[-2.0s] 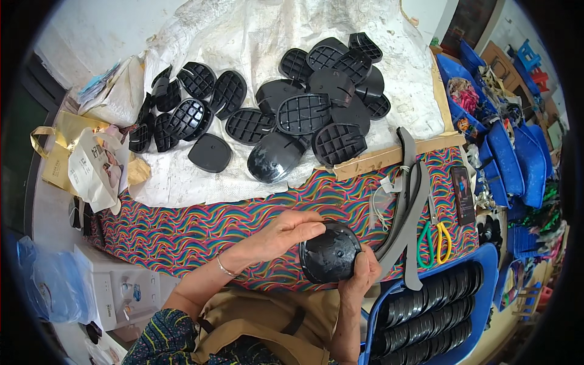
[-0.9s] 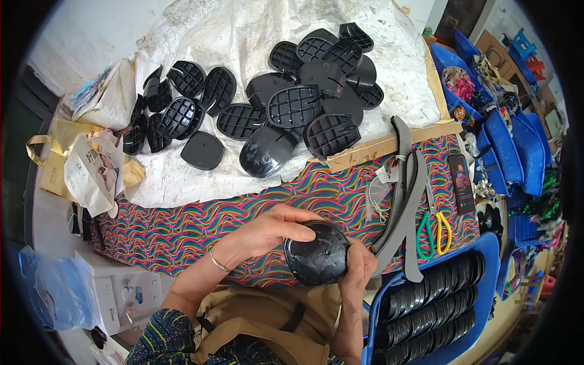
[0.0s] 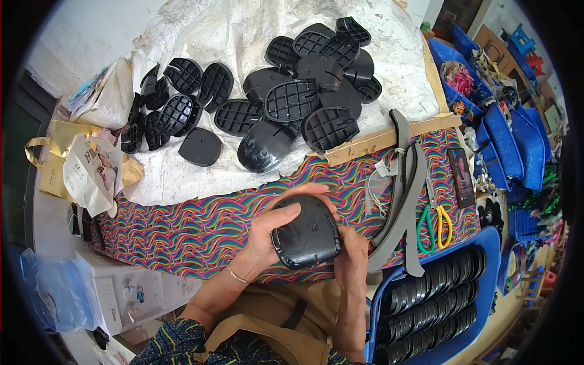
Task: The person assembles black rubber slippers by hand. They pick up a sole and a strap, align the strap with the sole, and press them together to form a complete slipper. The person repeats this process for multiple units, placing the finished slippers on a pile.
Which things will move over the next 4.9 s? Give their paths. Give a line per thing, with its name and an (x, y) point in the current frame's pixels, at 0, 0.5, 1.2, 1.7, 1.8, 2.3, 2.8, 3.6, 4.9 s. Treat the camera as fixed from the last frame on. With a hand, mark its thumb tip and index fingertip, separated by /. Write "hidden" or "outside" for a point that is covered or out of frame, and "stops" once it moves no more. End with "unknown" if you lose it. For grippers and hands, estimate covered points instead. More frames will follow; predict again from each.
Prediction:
black heel sole with glossy wrapped edge: (306, 232) (307, 215) (306, 212) (295, 212) (292, 213) (294, 211) (337, 211) (319, 226) (300, 250)
left hand: (296, 207)/(327, 189) (294, 186)/(314, 173) (288, 186)/(308, 173) (261, 172)/(296, 167) (255, 172)/(292, 166) (258, 169)/(295, 170) (305, 216)/(310, 183) (306, 204)/(296, 207) (310, 233)/(317, 223)
right hand: (345, 227)/(329, 237) (335, 233)/(344, 212) (305, 240)/(339, 203) (348, 230)/(328, 218) (339, 233)/(325, 225) (311, 247)/(330, 229) (349, 235)/(341, 222) (323, 251)/(329, 226) (340, 237)/(337, 225)

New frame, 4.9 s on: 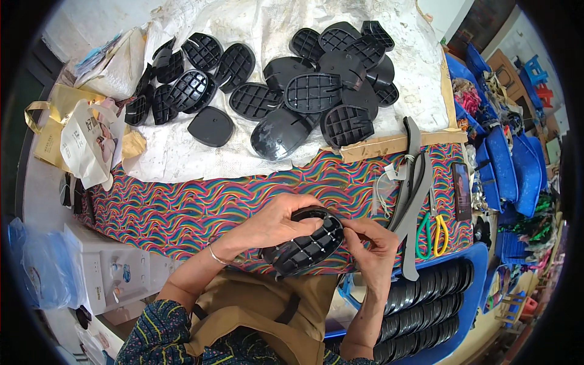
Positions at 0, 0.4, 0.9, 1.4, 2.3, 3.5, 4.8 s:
black heel sole with glossy wrapped edge: (306, 243) (302, 246) (313, 247) (319, 246) (322, 244) (295, 222) (247, 219)
left hand: (319, 226)/(326, 217) (316, 242)/(323, 224) (328, 240)/(334, 222) (327, 238)/(332, 221) (328, 234)/(332, 217) (302, 212)/(302, 193) (234, 204)/(235, 186)
right hand: (346, 233)/(345, 221) (341, 237)/(342, 232) (340, 232)/(342, 218) (338, 233)/(341, 217) (344, 227)/(340, 212) (319, 235)/(327, 210) (291, 219)/(290, 227)

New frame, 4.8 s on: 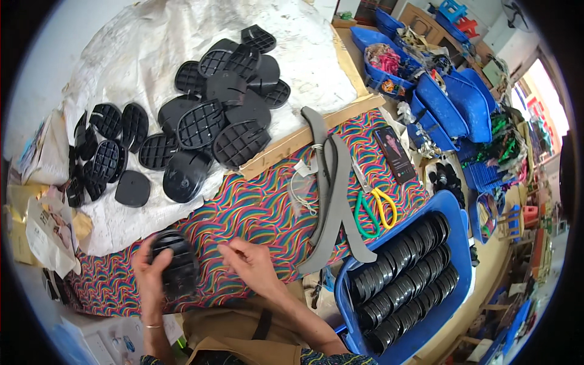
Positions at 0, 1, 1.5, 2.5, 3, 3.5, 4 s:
black heel sole with glossy wrapped edge: (175, 265) (108, 261) (109, 261) (116, 266) stops
curved grey-backed black strap: (342, 197) (342, 197) (339, 191) (340, 193) (389, 230) (330, 253) (217, 265)
left hand: (169, 253)/(165, 236) (102, 259)/(90, 250) (104, 262)/(92, 250) (259, 231)/(266, 207) (327, 225)/(347, 212) (314, 250)/(331, 225) (204, 244)/(215, 246)
right hand: (221, 249)/(225, 256) (260, 252)/(260, 248) (332, 206)/(340, 201) (339, 205)/(343, 202) (402, 228)/(394, 230) (349, 259)/(337, 259) (274, 312)/(276, 301)

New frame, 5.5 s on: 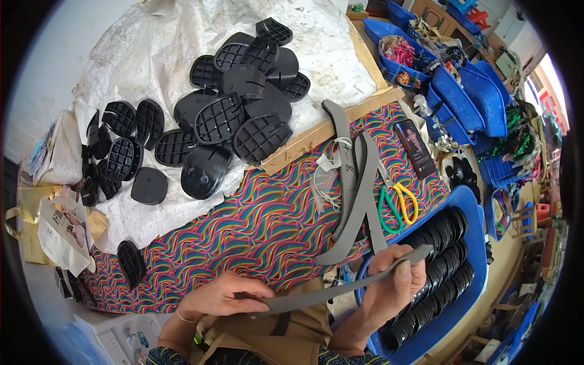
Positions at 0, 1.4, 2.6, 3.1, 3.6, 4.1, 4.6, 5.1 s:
black heel sole with grid ribs: (262, 138) (274, 134) (273, 133) (261, 148) (243, 188) (231, 249) (227, 252) (225, 255)
curved grey-backed black strap: (338, 290) (262, 230) (274, 219) (280, 218) (279, 218) (281, 224) (280, 235) (288, 247)
left hand: (266, 308)/(273, 299) (269, 130)/(276, 109) (268, 137)/(275, 122) (263, 144)/(259, 134) (228, 204)/(228, 204) (222, 236)/(216, 225) (222, 244)/(214, 226) (224, 248)/(214, 225)
right hand: (402, 265)/(393, 256) (255, 192)/(254, 182) (272, 171)/(277, 157) (283, 166)/(277, 166) (282, 165)/(273, 169) (284, 167)/(279, 168) (278, 237)/(265, 239) (286, 259)/(283, 263)

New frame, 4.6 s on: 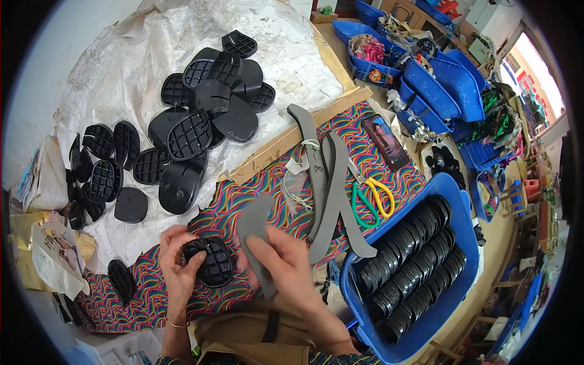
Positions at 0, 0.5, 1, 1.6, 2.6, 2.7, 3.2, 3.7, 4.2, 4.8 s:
black heel sole with grid ribs: (210, 262) (208, 265) (236, 270) (246, 266) (246, 266) (246, 266) (240, 266) (233, 258) (231, 258) (264, 268)
curved grey-backed black strap: (255, 239) (267, 252) (268, 249) (269, 250) (270, 248) (270, 248) (270, 253) (272, 259) (272, 263) (284, 254)
left hand: (205, 254)/(195, 237) (207, 258)/(196, 236) (232, 255)/(232, 240) (241, 253)/(240, 237) (242, 252)/(242, 237) (241, 251)/(242, 237) (234, 251)/(235, 237) (223, 243)/(221, 227) (221, 242)/(218, 228) (202, 285)/(213, 269)
right hand: (252, 241)/(241, 245) (266, 263)/(264, 267) (267, 251)/(260, 244) (269, 252)/(262, 234) (271, 249)/(264, 235) (272, 249)/(266, 235) (272, 260)/(264, 242) (271, 277)/(265, 268) (272, 279)/(263, 273) (282, 265)/(276, 251)

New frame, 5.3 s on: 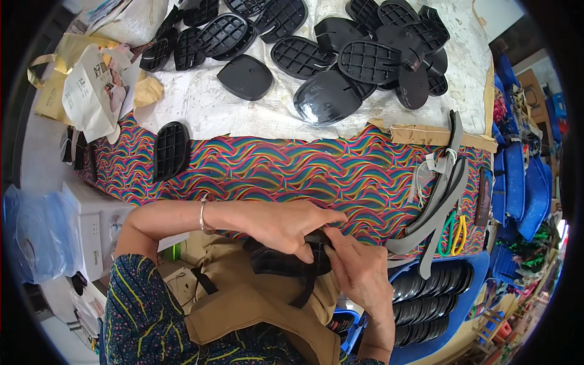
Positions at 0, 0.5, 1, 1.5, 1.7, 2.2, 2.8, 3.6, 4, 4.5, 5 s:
black heel sole with grid ribs: (287, 258) (325, 263) (335, 270) (343, 261) (348, 250) (354, 235) (379, 223) (374, 218) (379, 223) (388, 239) (359, 220)
curved grey-backed black strap: (319, 241) (348, 264) (365, 270) (362, 254) (368, 230) (372, 204) (391, 195) (385, 193) (389, 203) (406, 229) (374, 179)
left hand: (311, 257)/(345, 215) (300, 259)/(358, 226) (328, 279)/(347, 261) (338, 256)/(350, 235) (348, 240)/(356, 210) (358, 222)/(364, 189) (383, 211)/(393, 182) (377, 204)/(389, 177) (383, 214)/(392, 189) (376, 240)/(395, 227) (368, 204)/(359, 168)
right hand: (332, 253)/(330, 226) (372, 268)/(370, 262) (392, 278)/(399, 264) (373, 279)/(380, 270) (366, 268)/(372, 264) (372, 246)/(369, 246) (382, 247)/(379, 231) (361, 252)/(371, 234) (360, 259)/(367, 237) (356, 266)/(367, 243) (389, 247)/(374, 221)

